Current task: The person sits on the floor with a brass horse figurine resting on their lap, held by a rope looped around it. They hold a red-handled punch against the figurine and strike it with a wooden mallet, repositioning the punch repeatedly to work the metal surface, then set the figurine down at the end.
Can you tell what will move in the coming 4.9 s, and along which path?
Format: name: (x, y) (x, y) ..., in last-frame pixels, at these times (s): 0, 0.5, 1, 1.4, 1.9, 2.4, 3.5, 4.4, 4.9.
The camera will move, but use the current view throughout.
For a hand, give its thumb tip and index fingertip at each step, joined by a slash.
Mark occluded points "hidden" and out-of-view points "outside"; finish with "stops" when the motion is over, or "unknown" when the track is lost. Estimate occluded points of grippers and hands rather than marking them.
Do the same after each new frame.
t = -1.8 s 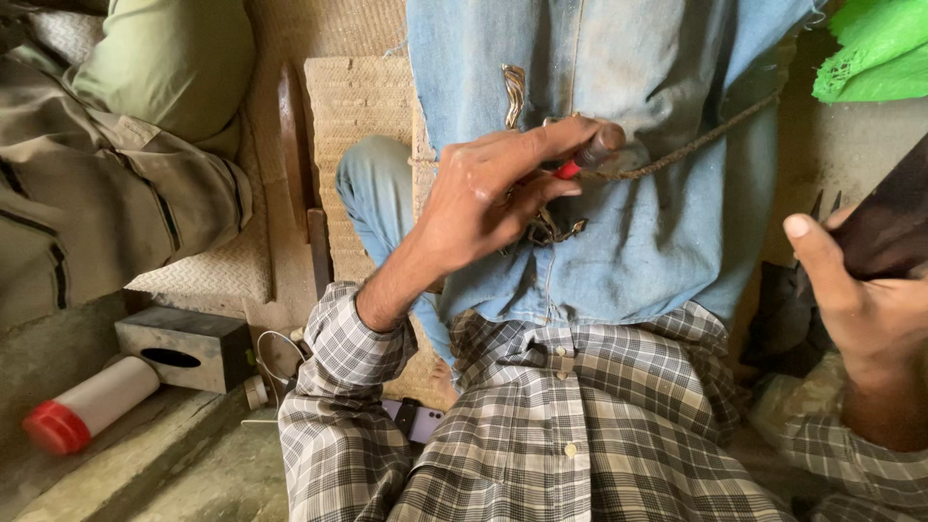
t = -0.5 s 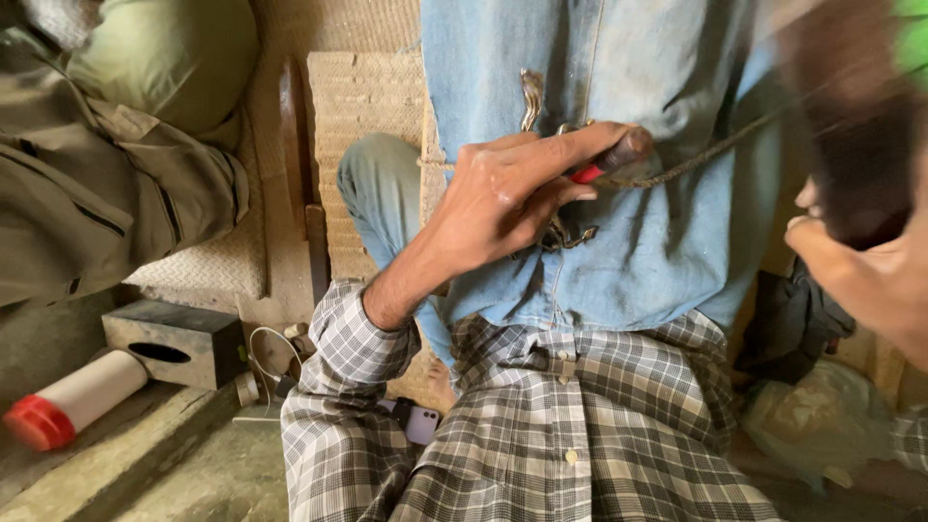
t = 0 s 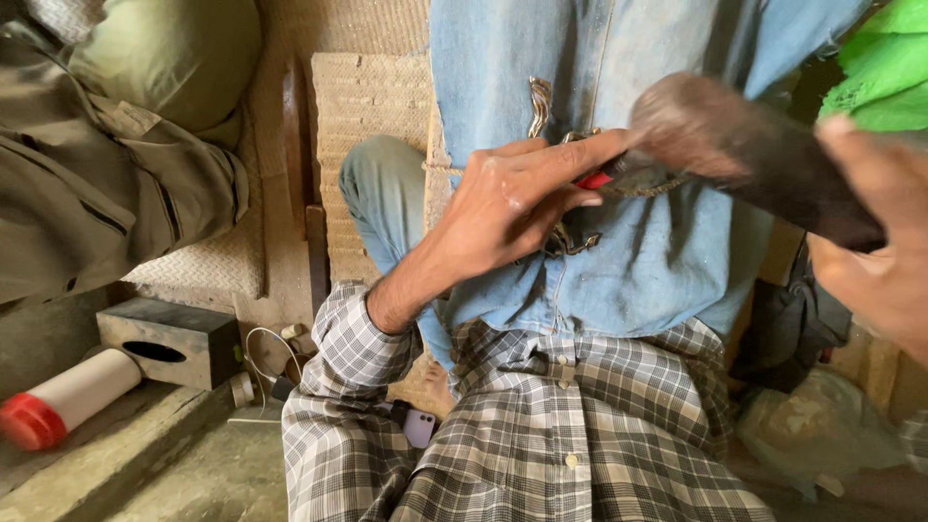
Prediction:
red-handled metal punch: (597, 178) (602, 177) (478, 158) (465, 169) (528, 164) (561, 154) (564, 164) (568, 164) (533, 154)
dark wooden mallet: (761, 160) (844, 119) (779, 128) (607, 132) (646, 169) (789, 98) outside (905, 24) (765, 106)
left hand: (592, 199)/(624, 137) (579, 197)/(626, 134) (494, 163)/(496, 112) (445, 201)/(456, 156) (537, 186)/(523, 130) (567, 186)/(569, 109) (569, 191)/(578, 123) (571, 193)/(581, 128) (541, 176)/(524, 113)
right hand: (810, 224)/(832, 171) (844, 229)/(863, 138) (724, 236)/(771, 157) (625, 247)/(636, 158) (633, 265)/(642, 184) (734, 229)/(790, 149) outside (849, 187)/(862, 77) (842, 180)/(837, 56)

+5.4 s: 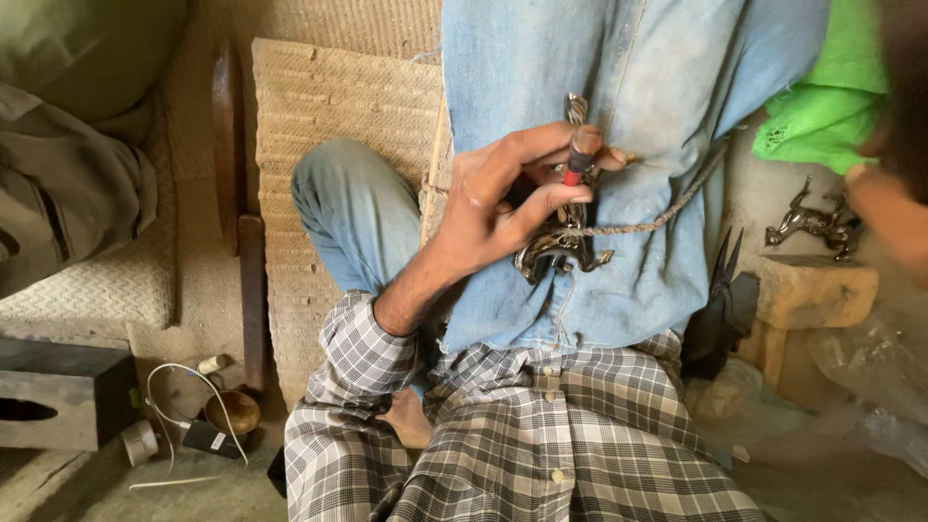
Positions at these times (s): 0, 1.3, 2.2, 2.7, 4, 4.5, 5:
red-handled metal punch: (574, 173) (603, 175) (659, 172) (645, 175) stops
dark wooden mallet: (908, 101) (802, 240) (795, 238) (774, 233) (734, 196) (780, 178) (719, 200)
left hand: (580, 190)/(577, 132) (607, 192)/(631, 133) (637, 190)/(701, 143) (626, 186)/(682, 149) (634, 199)/(684, 149) (631, 194)/(689, 146) (627, 193)/(697, 141)
right hand: (834, 186)/(817, 97) (698, 270)/(732, 254) (711, 300)/(759, 280) (707, 283)/(753, 265) (727, 257)/(778, 207) stops

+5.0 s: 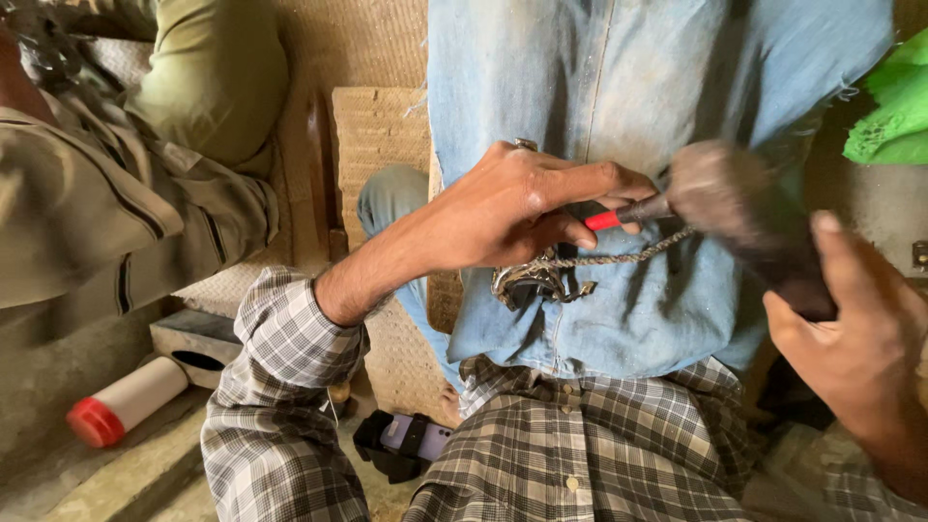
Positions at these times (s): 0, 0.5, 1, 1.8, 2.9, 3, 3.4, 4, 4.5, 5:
red-handled metal punch: (606, 219) (585, 204) (612, 251) (611, 256) (610, 249) (608, 251) (605, 257) (607, 251) (609, 246) (610, 241)
dark wooden mallet: (757, 225) (864, 325) (852, 337) (799, 286) (848, 292) (855, 292) (862, 316) (759, 279) (810, 260) (886, 338)
left hand: (591, 232)/(647, 183) (578, 218)/(615, 169) (593, 247)/(662, 241) (597, 260)/(661, 244) (573, 231)/(654, 234) (573, 230)/(654, 235) (586, 247)/(650, 247) (577, 236)/(650, 238) (561, 232)/(650, 232) (545, 228)/(648, 227)
right hand: (772, 292)/(829, 235) (763, 306)/(869, 290) (760, 340)/(876, 321) (766, 328)/(829, 317) (770, 325)/(880, 335) (775, 329)/(889, 337) (768, 328)/(890, 331) (787, 307)/(844, 313) (792, 320)/(873, 292) (819, 310)/(857, 291)

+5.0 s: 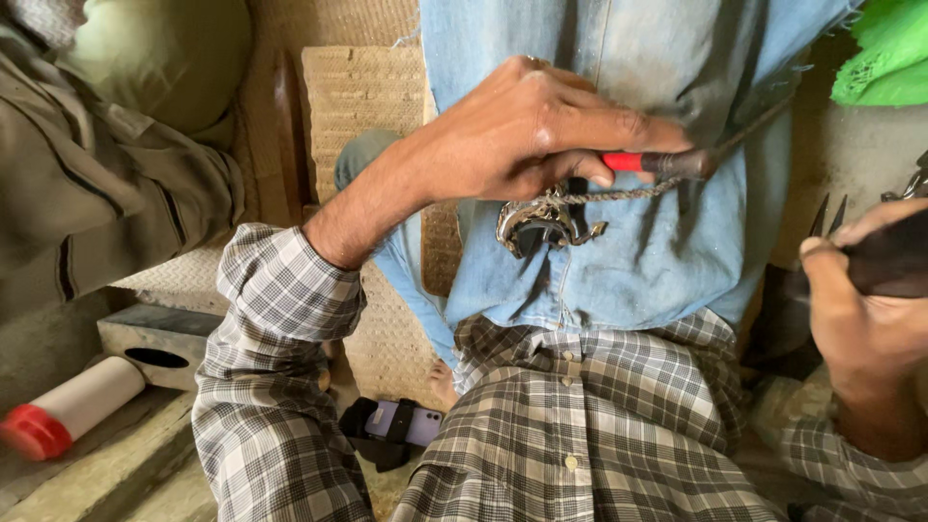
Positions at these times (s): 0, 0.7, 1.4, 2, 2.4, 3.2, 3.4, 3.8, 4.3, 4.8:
red-handled metal punch: (626, 161) (624, 157) (541, 95) (552, 107) (548, 101) (537, 86) (546, 85) (547, 88) (539, 84) (552, 84)
dark wooden mallet: (892, 258) (840, 177) (867, 151) (843, 82) (697, 133) (758, 21) (743, 18) outside (732, 22) (726, 24)
left hand: (551, 159)/(672, 134) (584, 158)/(667, 124) (556, 127)/(536, 44) (562, 125)/(559, 61) (550, 141)/(553, 101) (552, 106)/(519, 39) (561, 110)/(526, 26) (565, 105)/(533, 34) (557, 108)/(526, 31) (562, 102)/(545, 26)
right hand: (821, 240)/(864, 213) (789, 244)/(870, 196) (741, 208)/(793, 197) (880, 166)/(830, 154) (851, 183)/(816, 128) (855, 94)/outside (856, 71)/outside (894, 64)/outside (897, 51)/outside (850, 57)/outside

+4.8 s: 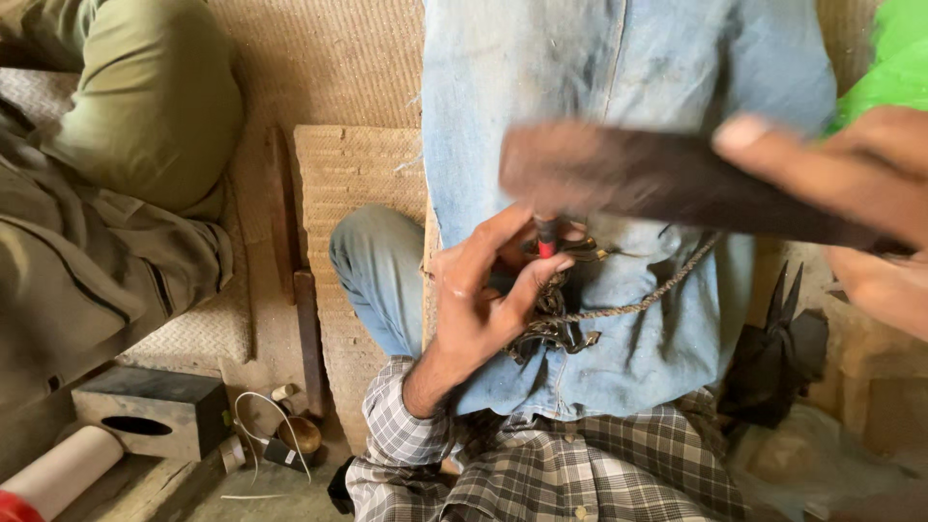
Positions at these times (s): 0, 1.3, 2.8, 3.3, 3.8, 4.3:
dark wooden mallet: (696, 181) (747, 154) (869, 49) (843, 112) (863, 71) outside
left hand: (555, 256)/(540, 199) (569, 266)/(567, 203) (571, 266)/(566, 205) (559, 252)/(556, 191) (553, 268)/(547, 193) (561, 269)/(556, 202)
right hand: (802, 226)/(780, 135) (869, 183)/(883, 104) (909, 164)/(902, 112) (900, 170)/(884, 130) (913, 173)/(892, 139) (921, 177)/(900, 152)

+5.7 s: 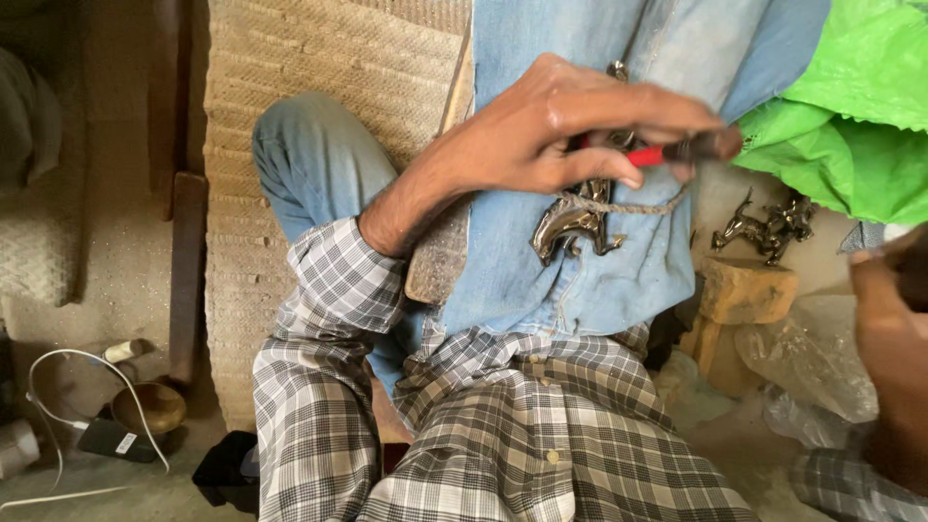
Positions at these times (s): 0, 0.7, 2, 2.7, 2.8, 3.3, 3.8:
red-handled metal punch: (654, 155) (638, 166) (618, 111) (637, 121) (641, 124) (645, 134) (650, 113)
dark wooden mallet: (911, 268) (810, 199) (823, 172) (838, 217) (844, 221) (731, 168) (870, 166)
left hand: (641, 192)/(710, 123) (626, 196)/(682, 142) (625, 137)/(661, 92) (625, 159)/(675, 89) (627, 160)/(682, 91) (624, 169)/(695, 109) (639, 151)/(698, 70)
right hand: (857, 269)/(866, 272) (867, 257)/(865, 245) (826, 237)/(835, 239) (752, 247)/(796, 239) (767, 253)/(791, 255) (788, 257)/(812, 225) (774, 219)/(790, 213)

